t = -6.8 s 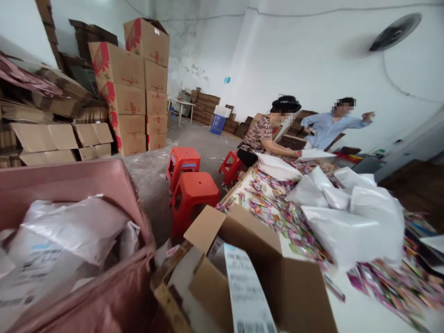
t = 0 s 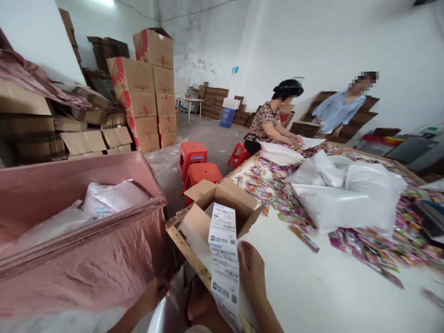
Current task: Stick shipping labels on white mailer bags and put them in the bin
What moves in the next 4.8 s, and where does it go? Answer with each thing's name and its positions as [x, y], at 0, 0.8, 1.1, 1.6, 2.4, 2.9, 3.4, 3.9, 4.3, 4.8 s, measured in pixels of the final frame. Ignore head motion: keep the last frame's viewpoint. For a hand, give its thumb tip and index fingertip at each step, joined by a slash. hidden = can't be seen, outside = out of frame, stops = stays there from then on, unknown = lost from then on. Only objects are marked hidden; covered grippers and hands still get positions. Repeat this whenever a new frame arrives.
strip of shipping labels: [224, 259] [224, 259] [224, 259] [224, 259] [244, 258] [262, 271] [242, 255] [248, 260] [251, 260] [252, 258]
white mailer bag: [169, 310] outside outside [74, 236] hidden hidden hidden hidden hidden hidden
white mailer bag: hidden hidden hidden hidden hidden hidden hidden outside outside [349, 322]
single shipping label: hidden hidden hidden hidden hidden hidden [230, 285] [237, 292] [241, 294] [243, 289]
left hand: [172, 291]/[170, 298] outside unknown
right hand: [240, 249]/[242, 243] [243, 250]/[244, 243] [244, 251]/[244, 244] [248, 256]/[247, 248] [251, 299]/[249, 302] [266, 309]/[265, 314] [281, 329]/[276, 327] outside outside/[322, 322] [282, 287]/[309, 274]

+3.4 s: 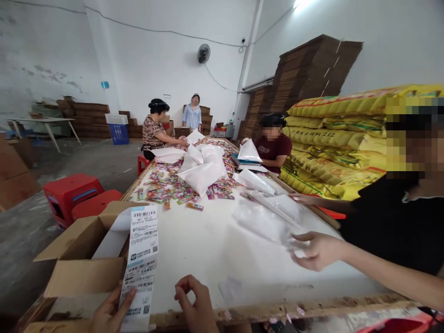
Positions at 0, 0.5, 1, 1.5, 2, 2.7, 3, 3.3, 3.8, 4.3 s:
strip of shipping labels: [142, 264] [140, 263] [137, 262] [137, 260] [144, 256] [130, 264] [96, 275] [104, 288] [116, 284] [115, 284]
white mailer bag: [262, 225] [221, 228] [202, 237] [204, 242] [197, 263] [191, 266] [191, 266] [191, 266] [187, 263] [187, 264]
single shipping label: [137, 303] [137, 302] [135, 301] [135, 295] [142, 291] [128, 295] [187, 259] [187, 260] [185, 263] [184, 265]
left hand: [133, 286]/[135, 283] [131, 290]/[134, 284] [133, 292]/[135, 284] [131, 290]/[133, 283] [136, 291]/[141, 281] [126, 289]/[133, 292] [108, 297]/[114, 292] [112, 306]/[117, 302] [120, 304]/[124, 295] [124, 306]/[127, 304]
right hand: [179, 288]/[177, 290] [238, 231]/[246, 229] [198, 252]/[195, 255] [186, 254]/[195, 230] [178, 286]/[179, 255] [148, 314]/[137, 316] [204, 236]/[205, 240] [192, 250]/[191, 240] [174, 290]/[180, 246] [171, 296]/[180, 247]

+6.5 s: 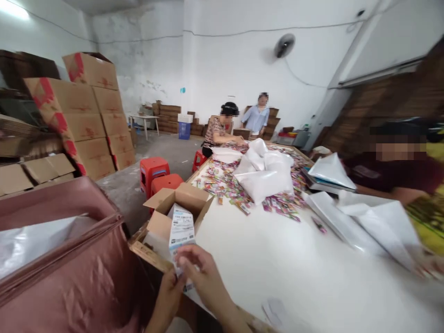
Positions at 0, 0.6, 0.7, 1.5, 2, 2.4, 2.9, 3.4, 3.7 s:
strip of shipping labels: [180, 242] [189, 247] [187, 246] [189, 250] [192, 253] [192, 252] [192, 249] [196, 254] [177, 246]
white mailer bag: hidden outside outside outside [268, 251] [267, 244] [264, 272] [270, 271] [270, 271]
single shipping label: hidden [192, 264] [189, 262] [192, 263] [196, 269] [197, 265] [197, 266] [198, 273] [253, 299]
left hand: [190, 263]/[193, 262] [195, 268]/[193, 266] [195, 267]/[192, 266] [197, 267]/[195, 268] [199, 273]/[198, 269] [200, 274]/[199, 271] [200, 276]/[199, 269] [194, 279]/[203, 280] [183, 258]/[190, 256]
right hand: [181, 259]/[178, 254] [276, 327]/[278, 299] [272, 324]/[272, 297] [272, 307]/[271, 311] [282, 278]/[291, 270] [237, 227]/[257, 219] [230, 291]/[240, 248] [216, 292]/[210, 282] [245, 293]/[243, 302]

